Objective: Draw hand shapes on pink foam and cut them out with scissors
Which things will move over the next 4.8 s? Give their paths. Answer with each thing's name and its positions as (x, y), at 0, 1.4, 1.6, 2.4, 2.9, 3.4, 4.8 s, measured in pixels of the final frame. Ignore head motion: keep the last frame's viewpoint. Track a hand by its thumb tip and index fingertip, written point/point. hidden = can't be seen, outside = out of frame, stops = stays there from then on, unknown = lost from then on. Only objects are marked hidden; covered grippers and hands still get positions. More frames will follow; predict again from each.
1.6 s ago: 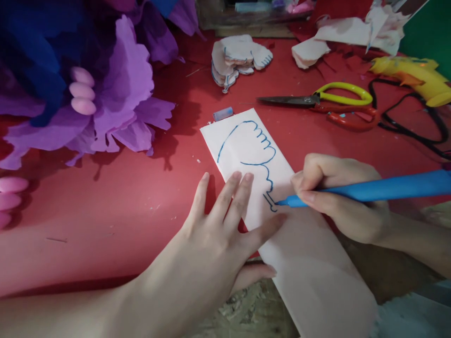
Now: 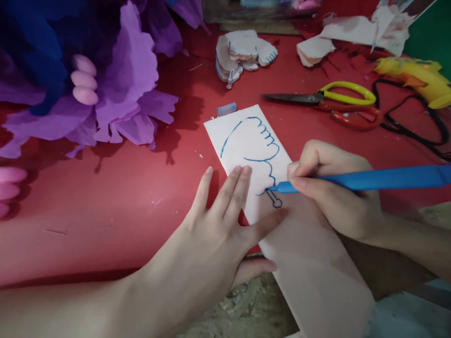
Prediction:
blue marker pen: (363, 180) (308, 154) (314, 151) (311, 144) (316, 141) (328, 124) (315, 131)
translucent blue marker cap: (227, 109) (227, 109) (227, 109) (227, 109) (227, 109) (227, 109) (243, 144)
left hand: (275, 271)/(283, 208) (265, 261)/(264, 197) (264, 262)/(262, 197) (266, 262)/(266, 195) (264, 265)/(265, 198) (262, 262)/(268, 198) (241, 134)/(240, 140)
right hand: (289, 175)/(307, 192) (251, 172)/(271, 178) (262, 174)/(284, 181) (248, 160)/(288, 173) (253, 154)/(291, 171) (272, 122)/(286, 145) (252, 142)/(270, 122)

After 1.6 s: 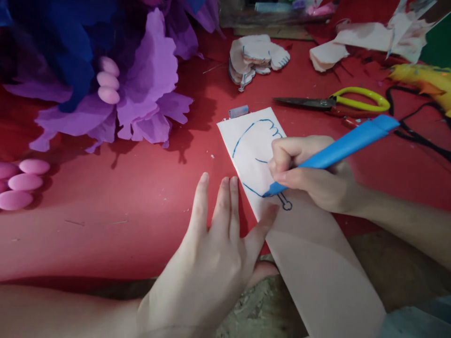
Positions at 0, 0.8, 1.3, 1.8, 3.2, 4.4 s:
translucent blue marker cap: (238, 112) (238, 112) (238, 112) (238, 112) (268, 140) (247, 130)
left hand: (274, 264)/(273, 199) (275, 264)/(278, 197) (274, 267)/(277, 200) (271, 264)/(279, 200) (259, 136)/(258, 141) (250, 127)/(236, 123)
right hand: (274, 177)/(298, 184) (262, 162)/(302, 177) (267, 156)/(305, 174) (288, 125)/(301, 148) (270, 145)/(288, 126) (311, 187)/(331, 185)

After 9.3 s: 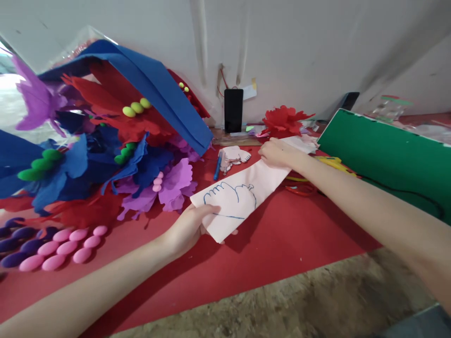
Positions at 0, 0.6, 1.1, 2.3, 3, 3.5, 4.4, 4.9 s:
long pink foam strip: (255, 183) (256, 177) (261, 179) (265, 172) (263, 171) (264, 170) (263, 171) (261, 167)
scissors with red and yellow handles: (290, 183) (290, 183) (291, 186) (285, 223) (276, 208) (278, 197) (286, 190) (283, 188)
left hand: (223, 209)/(232, 199) (218, 206)/(223, 193) (220, 217)/(224, 206) (214, 200)/(221, 187) (217, 206)/(224, 197) (218, 205)/(226, 204) (217, 209)/(227, 212) (216, 208)/(224, 206)
right hand: (262, 156)/(264, 161) (300, 179)/(288, 175) (298, 193)/(289, 186) (296, 252)/(260, 230) (264, 215)/(264, 217) (262, 198)/(269, 211) (290, 206)/(276, 202) (272, 196)/(293, 210)

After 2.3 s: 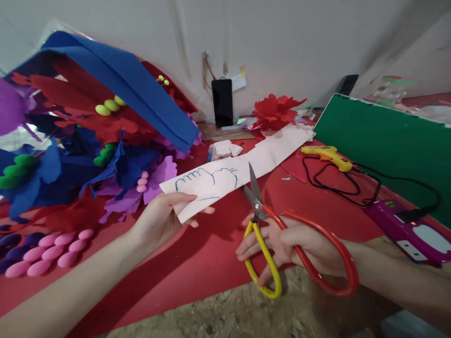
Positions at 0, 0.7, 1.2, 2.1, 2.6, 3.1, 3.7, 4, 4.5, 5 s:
scissors with red and yellow handles: (266, 221) (259, 203) (258, 191) (259, 185) (261, 179) (268, 184) (265, 181) (278, 189) (291, 187) (301, 190)
left hand: (197, 199)/(206, 185) (201, 204)/(211, 195) (202, 204)/(209, 203) (200, 209)/(210, 211) (198, 208)/(207, 205) (188, 190)/(191, 177) (145, 153)/(199, 171) (223, 186)/(230, 190) (227, 188)/(235, 187) (224, 183)/(234, 176)
right hand: (277, 250)/(245, 227) (249, 212)/(249, 214) (249, 195)/(256, 208) (275, 201)/(263, 198) (259, 191)/(280, 205) (279, 204)/(262, 203) (273, 203)/(252, 203) (275, 205)/(268, 216) (289, 202)/(291, 217) (298, 205)/(299, 224)

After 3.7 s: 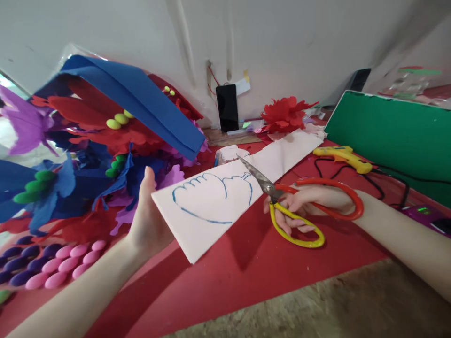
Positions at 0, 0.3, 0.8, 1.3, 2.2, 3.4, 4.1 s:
long pink foam strip: (254, 174) (259, 182) (257, 182) (257, 177) (258, 178) (256, 182) (258, 182)
scissors with red and yellow handles: (280, 195) (292, 204) (308, 203) (321, 206) (309, 210) (286, 240) (286, 255)
left hand: (154, 165)/(207, 181) (232, 196)/(240, 199) (237, 197)/(245, 195) (233, 192)/(243, 183) (233, 204)/(240, 183) (231, 203)/(240, 189) (235, 203)/(246, 187)
right hand: (287, 213)/(264, 212) (290, 215)/(282, 226) (305, 211)/(308, 229) (315, 216)/(318, 236) (307, 222)/(306, 239) (302, 276)/(268, 258) (267, 267)/(286, 322)

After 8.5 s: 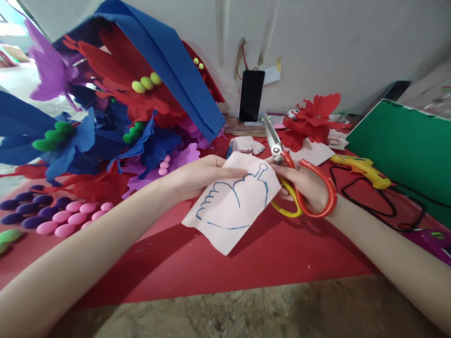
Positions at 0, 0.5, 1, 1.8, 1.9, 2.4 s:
pink foam piece with blue outline: (234, 201) (254, 192) (259, 186) (245, 172) (241, 166) (231, 157)
scissors with red and yellow handles: (285, 164) (304, 160) (311, 159) (320, 154) (308, 157) (285, 183)
left hand: (249, 177)/(250, 186) (253, 164)/(263, 169) (260, 187)/(264, 198) (255, 176)/(250, 177) (252, 170)/(248, 169) (242, 158)/(237, 160)
right hand: (265, 167)/(271, 175) (268, 176)/(286, 168) (273, 172)/(293, 174) (298, 150)/(288, 158) (289, 156)/(276, 165) (275, 195)/(264, 189)

